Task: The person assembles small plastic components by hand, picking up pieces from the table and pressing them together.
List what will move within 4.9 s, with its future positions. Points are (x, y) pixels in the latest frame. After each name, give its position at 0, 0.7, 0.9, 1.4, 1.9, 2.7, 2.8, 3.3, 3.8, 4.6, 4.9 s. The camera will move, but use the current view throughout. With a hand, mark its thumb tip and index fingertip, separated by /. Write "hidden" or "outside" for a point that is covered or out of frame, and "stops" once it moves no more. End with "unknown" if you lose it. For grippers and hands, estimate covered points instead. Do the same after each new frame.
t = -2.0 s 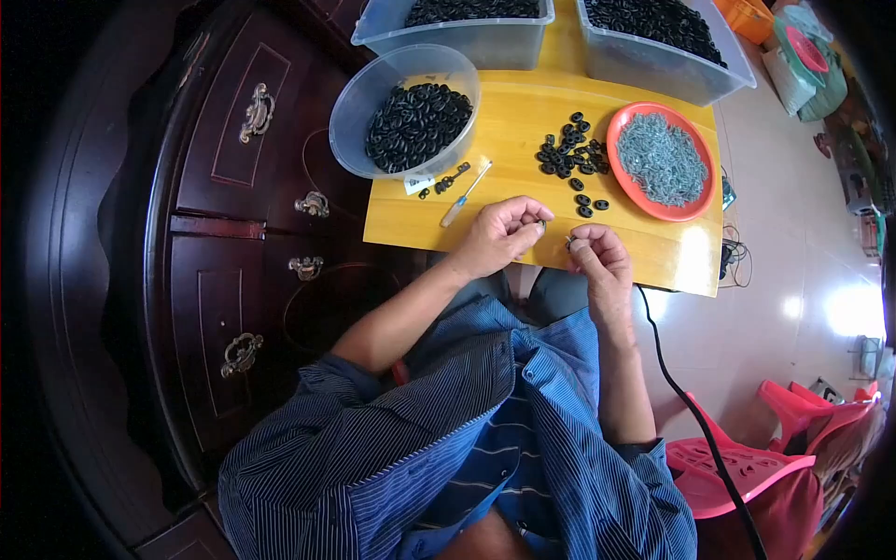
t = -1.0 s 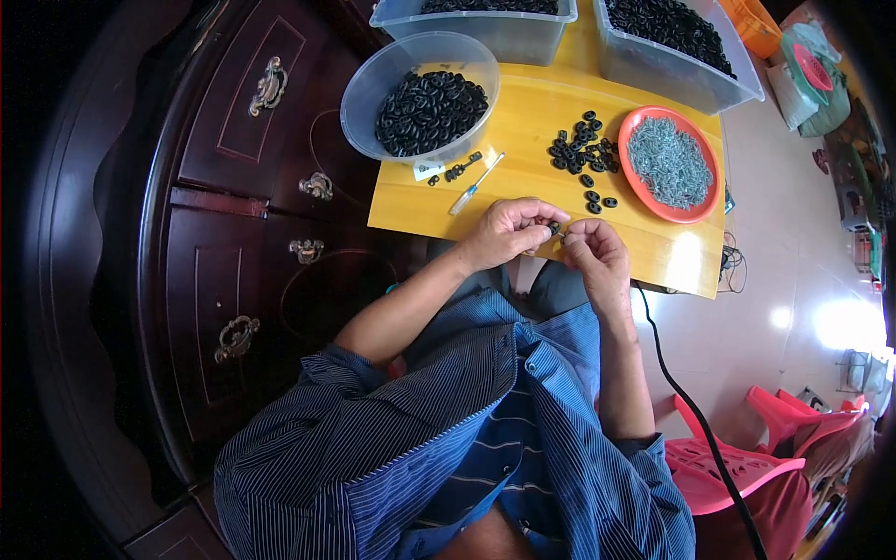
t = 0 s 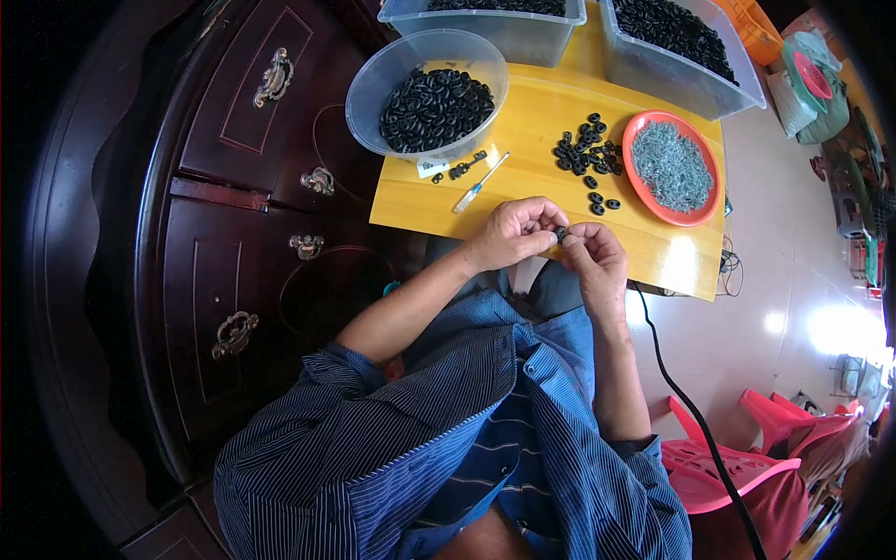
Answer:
black oval plastic shell: (560, 231) (561, 234) (563, 237) (566, 234) (573, 231) (577, 231) (578, 231) (580, 230) (585, 241) (527, 84) hidden
black plastic clip half with spring: (564, 237) (566, 238) (566, 240) (569, 237) (574, 235) (578, 236) (579, 235) (582, 233) (587, 244) (529, 87) hidden
left hand: (554, 238)/(565, 228) (555, 239)/(569, 229) (556, 240)/(570, 230) (561, 248)/(577, 232) (569, 242)/(575, 221) (576, 242)/(580, 225) (577, 242)/(581, 224) (581, 242)/(589, 224) (587, 251)/(594, 237) (524, 100)/(527, 78) (558, 144)/(564, 116)
right hand: (569, 238)/(569, 233) (570, 242)/(569, 236) (568, 244)/(568, 238) (573, 238)/(566, 235) (587, 230)/(577, 229) (592, 232)/(580, 233) (593, 232)/(582, 233) (598, 233)/(584, 233) (600, 241)/(588, 245) (637, 234)/(627, 235) (637, 232)/(627, 235)

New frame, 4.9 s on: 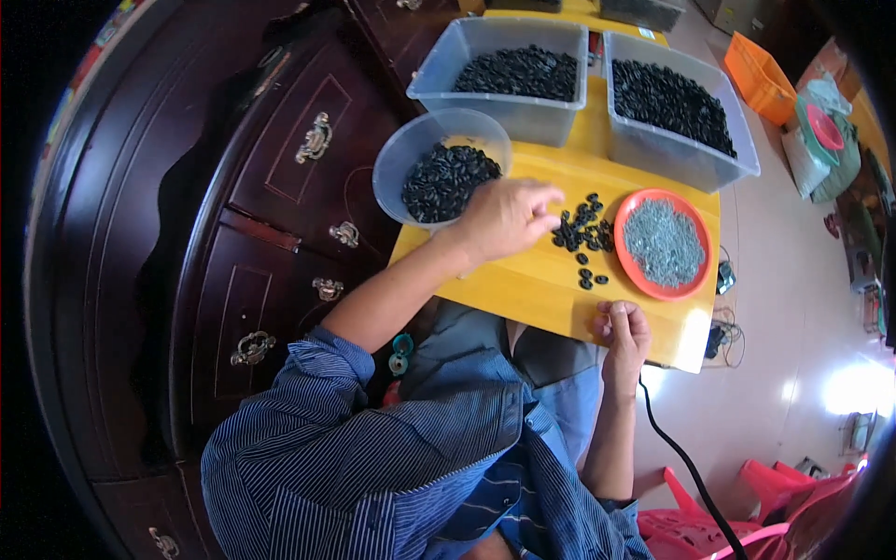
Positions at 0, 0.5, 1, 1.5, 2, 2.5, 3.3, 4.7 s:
black plastic clip half: hidden hidden hidden hidden hidden (615, 229) hidden (658, 319)
left hand: (549, 223)/(556, 197) (583, 300)/(591, 283) (584, 301)/(583, 288) (579, 300)/(573, 286) (590, 256)/(589, 248) (612, 251)/(606, 247) (630, 314)/(631, 309) (675, 278)/(670, 277)
right hand: (621, 305)/(612, 308) (620, 303)/(609, 306) (617, 302)/(608, 305) (620, 293)/(618, 282) (655, 302)/(657, 290) (655, 305)/(655, 294) (646, 311)/(628, 307) (666, 322)/(659, 312)

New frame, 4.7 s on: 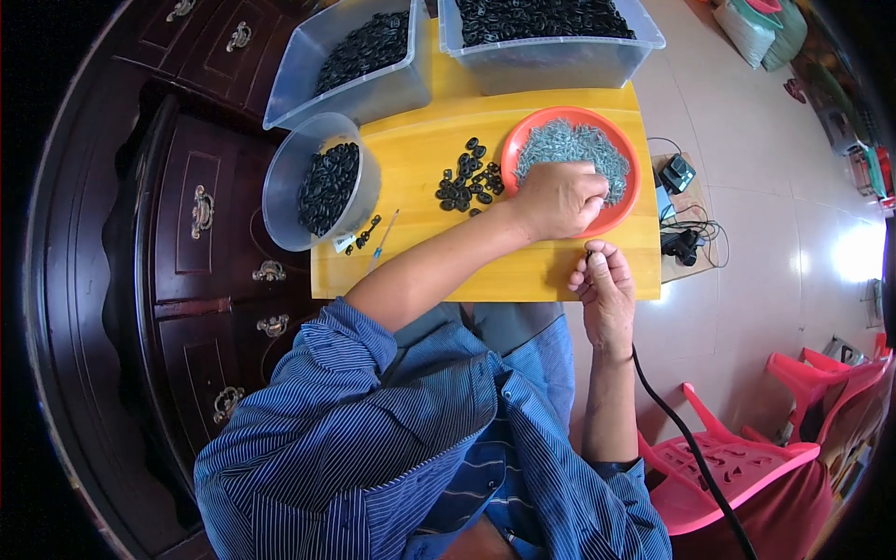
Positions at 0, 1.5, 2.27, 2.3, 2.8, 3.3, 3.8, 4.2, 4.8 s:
black plastic clip half: (589, 253) (507, 251) (492, 250) stops
left hand: (597, 200)/(591, 201) (495, 243)/(497, 245) (482, 242)/(488, 243) (482, 242)/(488, 243) (484, 242)/(488, 245) (489, 245)/(492, 245) (486, 253)/(489, 243) (485, 249)/(488, 246) (478, 250)/(480, 248)
right hand: (599, 254)/(589, 245) (516, 247)/(511, 245) (497, 250)/(498, 242) (497, 250)/(498, 243) (495, 251)/(497, 245) (495, 254)/(499, 246) (500, 246)/(500, 241) (496, 249)/(497, 247) (516, 243)/(520, 235)

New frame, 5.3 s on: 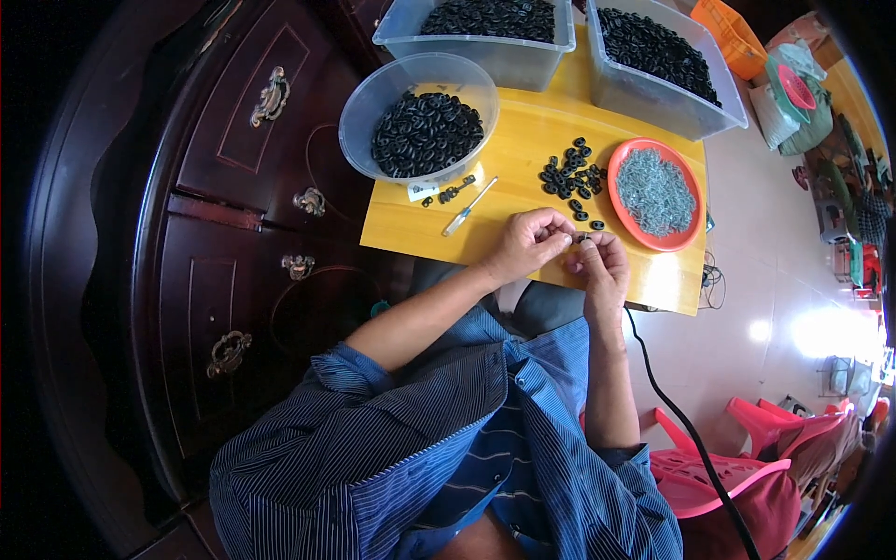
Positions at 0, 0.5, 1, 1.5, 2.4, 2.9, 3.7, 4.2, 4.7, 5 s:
black plastic clip half: (582, 238) (599, 239) (597, 238) (596, 239) (594, 240) (601, 240) (611, 239) (611, 237) (599, 238) (591, 240)
small metal spring: (582, 237) (601, 236) (599, 236) (597, 236) (595, 237) (603, 236) (615, 235) (614, 233) (601, 234) (591, 236)
left hand: (567, 238)/(571, 234) (571, 245)/(576, 225) (568, 238)/(564, 227) (569, 241)/(576, 230) (572, 246)/(574, 228) (572, 224)/(571, 230) (593, 293)/(591, 291) (587, 305)/(596, 293) (564, 238)/(575, 221) (562, 236)/(566, 223)
right hand: (584, 242)/(584, 242) (605, 242)/(605, 240) (603, 241)/(603, 238) unknown

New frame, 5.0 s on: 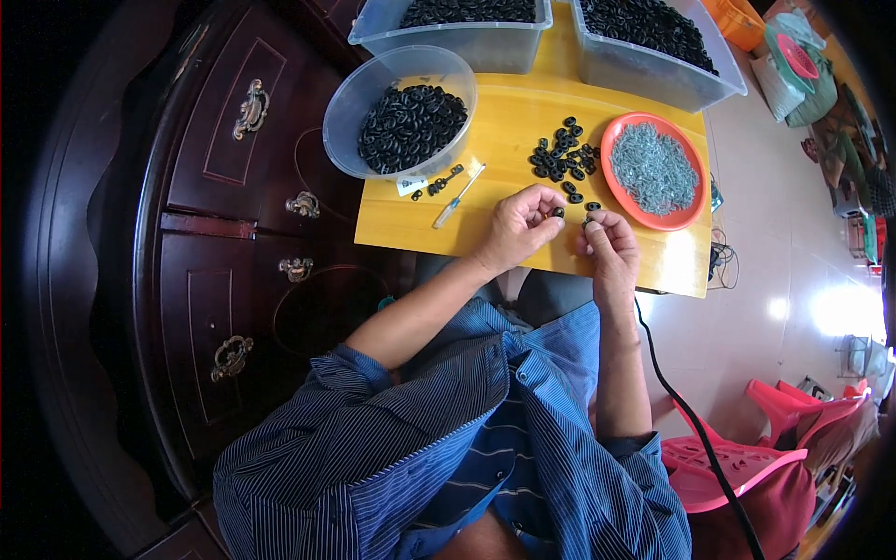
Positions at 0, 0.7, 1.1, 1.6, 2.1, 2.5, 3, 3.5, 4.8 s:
black plastic clip half: (588, 223) (579, 225) (575, 226) stops
small metal spring: (588, 218) (578, 222) (574, 223) (573, 221) (572, 222) (572, 222) (570, 224) (570, 225) hidden
right hand: (594, 222)/(591, 217) (584, 226)/(582, 219) (581, 226)/(578, 220) (582, 223)/(579, 219) (581, 223)/(579, 220) (581, 223)/(577, 220) (579, 224)/(574, 220) (579, 223)/(574, 220) (575, 224)/(567, 228)

